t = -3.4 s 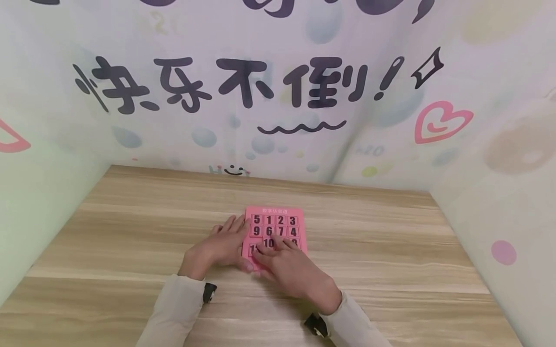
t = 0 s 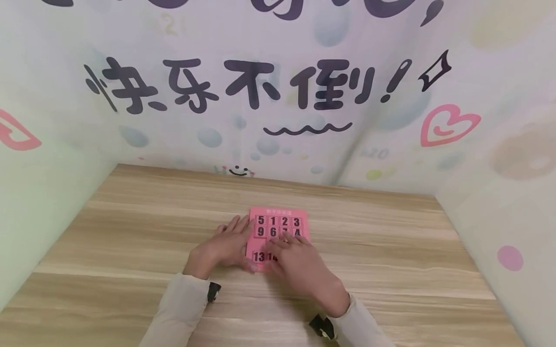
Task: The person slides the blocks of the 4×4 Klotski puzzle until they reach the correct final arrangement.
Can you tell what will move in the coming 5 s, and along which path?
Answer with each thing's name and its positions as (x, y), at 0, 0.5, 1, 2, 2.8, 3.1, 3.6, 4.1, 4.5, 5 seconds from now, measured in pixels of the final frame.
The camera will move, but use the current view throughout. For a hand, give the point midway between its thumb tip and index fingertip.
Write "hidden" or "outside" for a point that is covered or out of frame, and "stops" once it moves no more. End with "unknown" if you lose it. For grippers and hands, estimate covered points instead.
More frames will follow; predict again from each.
pink number 9 tile: (261, 231) (261, 231) (260, 232) (260, 235) (261, 238) (260, 239) (260, 241) stops
right hand: (264, 254) (264, 244) (256, 243) (257, 246) (256, 249) (256, 251) (256, 253) (256, 254) (257, 253) (264, 239)

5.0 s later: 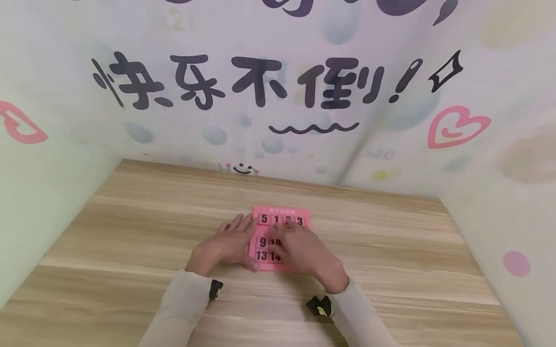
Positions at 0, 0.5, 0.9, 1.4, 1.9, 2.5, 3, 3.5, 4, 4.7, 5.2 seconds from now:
pink number 5 tile: (264, 219) (264, 219) (264, 219) (264, 220) (264, 222) (263, 224) (263, 226) stops

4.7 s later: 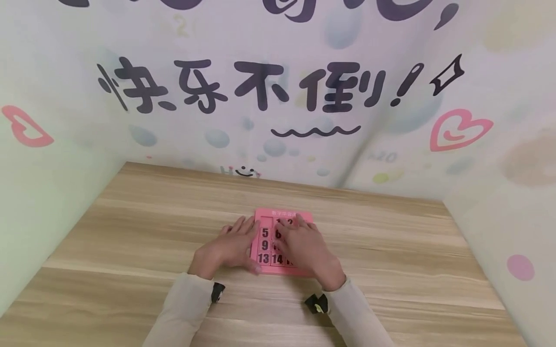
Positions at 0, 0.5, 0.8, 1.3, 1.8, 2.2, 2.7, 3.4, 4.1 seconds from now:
pink number 1 tile: (279, 222) (278, 222) (277, 222) (273, 221) (269, 221) stops

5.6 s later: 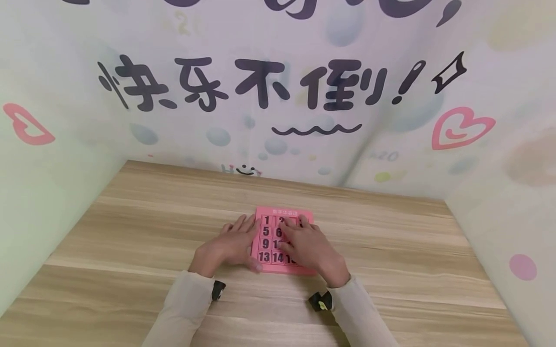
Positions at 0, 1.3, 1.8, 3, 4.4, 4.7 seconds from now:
right hand: (277, 233) (286, 231) (295, 232) (294, 232) (288, 233) (286, 233)

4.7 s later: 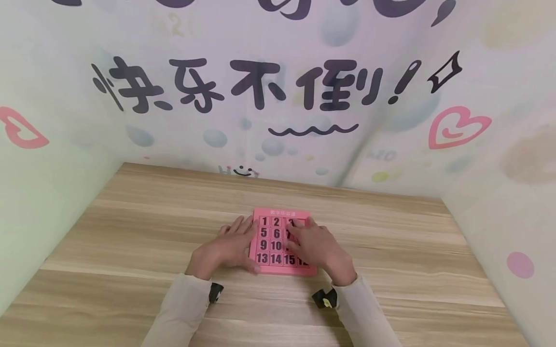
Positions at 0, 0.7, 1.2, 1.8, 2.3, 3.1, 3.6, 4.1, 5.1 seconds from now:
pink number 4 tile: hidden hidden hidden (301, 235) (301, 234) (301, 230) (301, 225) stops
right hand: (283, 234) (281, 234) (282, 235) (294, 245) (295, 245) (295, 240) (294, 238) unknown

